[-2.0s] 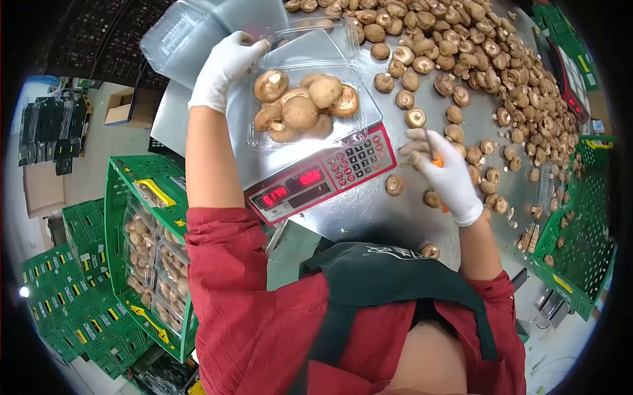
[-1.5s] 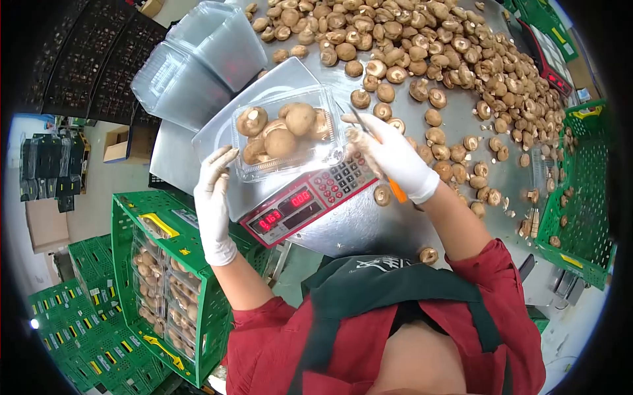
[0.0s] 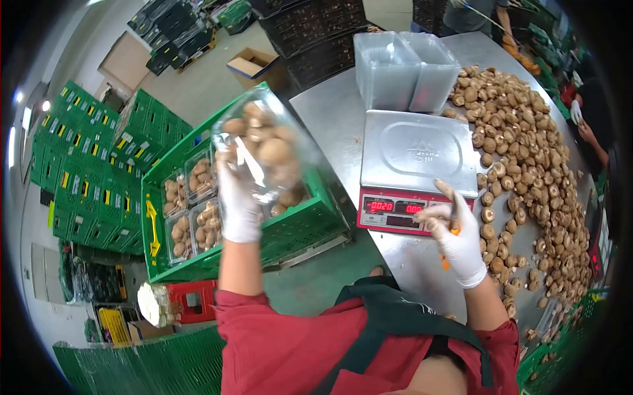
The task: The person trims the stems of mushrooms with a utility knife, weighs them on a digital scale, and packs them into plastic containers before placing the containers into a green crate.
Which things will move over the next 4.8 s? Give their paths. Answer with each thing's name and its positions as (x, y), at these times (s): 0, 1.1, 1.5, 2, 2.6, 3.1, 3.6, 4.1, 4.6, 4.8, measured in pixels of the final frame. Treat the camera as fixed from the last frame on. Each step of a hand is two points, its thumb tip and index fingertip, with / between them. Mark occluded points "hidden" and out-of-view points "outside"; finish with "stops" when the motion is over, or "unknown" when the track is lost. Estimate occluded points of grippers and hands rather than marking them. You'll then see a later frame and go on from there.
orange utility knife: (451, 235) (495, 325) (488, 323) (491, 320) (506, 299) (512, 280) (517, 292) (517, 278) (507, 341) (506, 344)
clear plastic clamshell container: (262, 148) (251, 122) hidden hidden hidden hidden hidden hidden hidden hidden
clear plastic clamshell container: hidden (391, 62) (408, 30) (429, 153) stops
brown mushroom: hidden hidden hidden (496, 234) (503, 241) (503, 228) (517, 239) (502, 244) (439, 142) (436, 157)
left hand: (229, 148)/(251, 134) (396, 63)/(397, 64) (422, 45)/(413, 41) (451, 184)/(455, 167) (500, 251)/(510, 237) (509, 225)/(510, 225) (511, 253)/(525, 237) (504, 256)/(514, 234) (451, 140)/(447, 126) (436, 152)/(431, 131)
right hand: (428, 220)/(438, 181) (503, 294)/(504, 284) (494, 295)/(498, 284) (492, 306)/(492, 300) (503, 289)/(507, 283) (511, 275)/(518, 265) (515, 285)/(520, 279) (513, 267)/(518, 256) (510, 329)/(511, 328) (507, 334)/(510, 333)

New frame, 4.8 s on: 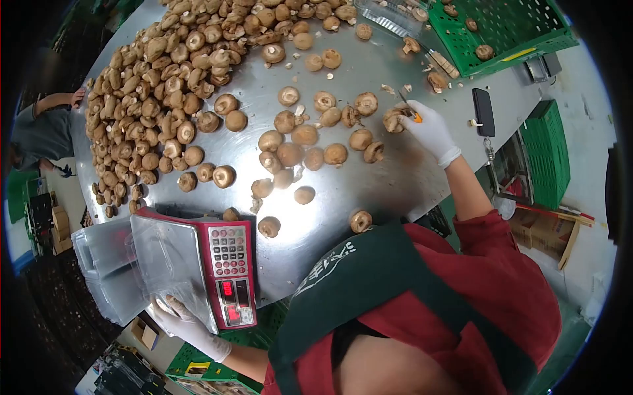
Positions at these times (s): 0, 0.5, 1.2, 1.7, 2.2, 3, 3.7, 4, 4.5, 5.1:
orange utility knife: (416, 117) (409, 116) (401, 123) (386, 146) (344, 180) (350, 112) (381, 137) (366, 150) (366, 150) (360, 195)
brown mushroom: (169, 326) (198, 323) stops
brown mushroom: hidden hidden hidden (280, 178) (289, 185) (297, 195) (305, 190) hidden hidden hidden
brown mushroom: hidden hidden hidden hidden hidden (277, 162) (312, 146) (300, 167) (292, 175) hidden
left hand: (164, 299)/(149, 297) (291, 161)/(284, 141) (298, 183)/(295, 155) (257, 185)/(277, 162) (267, 187)/(287, 173) (285, 205)/(270, 182) (325, 158)/(311, 129) (288, 173)/(300, 147) (308, 184)/(288, 156) (293, 230)/(287, 224)
right hand: (401, 117)/(401, 106) (393, 117)/(393, 103) (380, 125)/(382, 110) (361, 147)/(354, 138) (338, 182)/(318, 164) (339, 118)/(334, 100) (359, 117)/(345, 121) (343, 126)/(325, 138) (341, 141)/(331, 138) (352, 204)/(340, 189)

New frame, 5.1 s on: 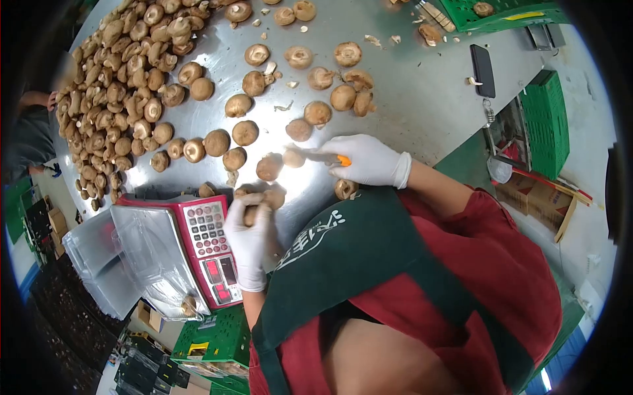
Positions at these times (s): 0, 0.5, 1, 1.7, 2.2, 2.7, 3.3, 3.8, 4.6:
orange utility knife: (342, 160) (319, 176) (327, 125) (336, 105) (364, 87) (414, 72) (404, 73) (349, 75) (473, 147)
brown mushroom: (253, 213) (270, 221) (166, 305) (165, 290) stops
brown mushroom: (217, 142) (217, 142) (217, 142) (218, 153) (220, 161) (230, 191) (232, 207) hidden hidden
left hand: (269, 203)/(262, 197) (290, 216)/(267, 191) (170, 291)/(146, 292) (220, 148)/(202, 136) (197, 177)/(205, 148) (213, 197)/(225, 177) (213, 206)/(229, 193) (282, 183)/(246, 158) (441, 138)/(445, 120)
right hand: (334, 171)/(320, 153) (310, 193)/(300, 173) (305, 140)/(300, 118) (322, 110)/(314, 84) (348, 88)/(339, 65) (410, 49)/(391, 43) (398, 47)/(376, 45) (321, 53)/(312, 67) (466, 129)/(461, 144)

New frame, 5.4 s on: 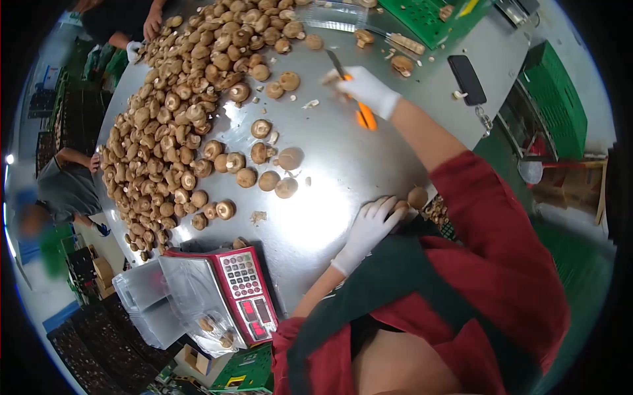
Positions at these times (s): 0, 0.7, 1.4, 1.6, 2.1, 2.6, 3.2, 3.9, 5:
orange utility knife: (354, 94) (293, 88) (310, 98) (294, 102) (276, 105) (273, 111) (229, 151) (238, 222) (297, 106)
brown mushroom: hidden hidden hidden hidden hidden (199, 178) (209, 215) (219, 226) (194, 325)
left hand: (394, 223)/(402, 208) (239, 109)/(229, 92) (181, 167)/(189, 149) (213, 200)/(207, 191) (214, 143)/(204, 135) (186, 190)/(190, 170) (210, 220)/(195, 208) (231, 233)/(201, 222) (212, 183)/(204, 164)
right hand: (336, 89)/(321, 83) (272, 91)/(260, 94) (293, 98)/(280, 102) (275, 103)/(260, 108) (259, 111)/(249, 118) (260, 121)/(251, 127) (214, 165)/(216, 168) (206, 212)/(217, 228) (274, 111)/(271, 100)

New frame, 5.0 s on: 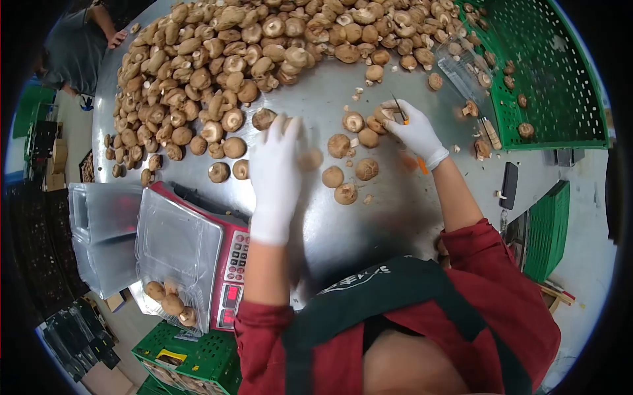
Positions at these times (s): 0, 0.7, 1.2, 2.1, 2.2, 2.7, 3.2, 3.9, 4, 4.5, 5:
orange utility knife: (408, 130) (399, 128) (398, 128) (399, 128) (400, 129) (401, 129) (442, 175) (440, 181) stops
brown mushroom: hidden (256, 176) (226, 227) (190, 304) (190, 304) (190, 304) hidden hidden hidden hidden hidden
brown mushroom: (263, 119) (263, 119) (263, 119) (277, 138) (277, 142) (316, 160) (387, 184) (409, 199) (406, 200) hidden hidden
brown mushroom: hidden hidden hidden hidden hidden hidden hidden (437, 232) (437, 232) (434, 226) (431, 219)
left hand: (291, 148)/(296, 122) (268, 189)/(250, 156) (165, 292)/(140, 268) (297, 152)/(264, 115) (299, 155)/(266, 117) (335, 168)/(310, 147) (387, 188)/(391, 170) (424, 213)/(408, 176) (419, 215)/(406, 177) (414, 237)/(429, 225) (422, 222)/(419, 209)
right hand: (386, 120)/(386, 106) (369, 108)/(359, 104) (371, 109)/(360, 106) (372, 110)/(359, 107) (371, 111)/(359, 108) (372, 119)/(358, 114) (418, 167)/(405, 159) (423, 176)/(410, 163) stops

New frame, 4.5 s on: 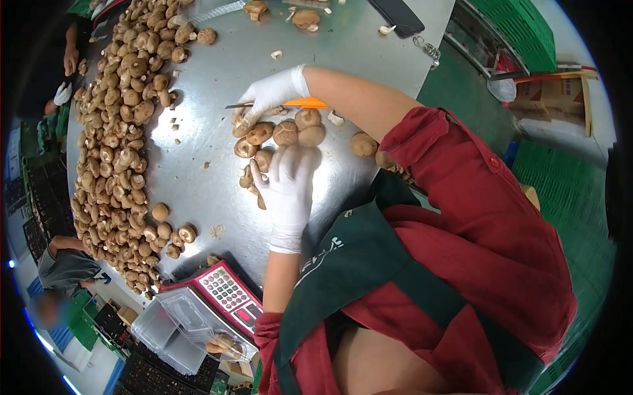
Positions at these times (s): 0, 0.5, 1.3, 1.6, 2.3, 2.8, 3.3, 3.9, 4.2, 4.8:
orange utility knife: (280, 103) (279, 102) (280, 103) (278, 104) (292, 104) (486, 141) (410, 144) (227, 106) hidden hidden
brown mushroom: (289, 162) (273, 164) (219, 183) (218, 188) (270, 160) hidden hidden hidden hidden hidden
left hand: (309, 174)/(305, 154) (269, 174)/(263, 163) (207, 194)/(223, 167) (207, 198)/(226, 176) (279, 165)/(249, 152) (417, 178)/(422, 138) (357, 151)/(342, 119) (132, 284)/(134, 279) (128, 277)/(131, 272) (111, 283)/(116, 268)
right hand: (245, 128)/(240, 126) (245, 127)/(238, 125) (242, 129)/(238, 126) (240, 131)/(238, 127) (263, 135)/(259, 131) (440, 136)/(430, 123) (384, 112)/(367, 109) (232, 111)/(217, 101) (142, 159)/(121, 156) (111, 243)/(104, 239)

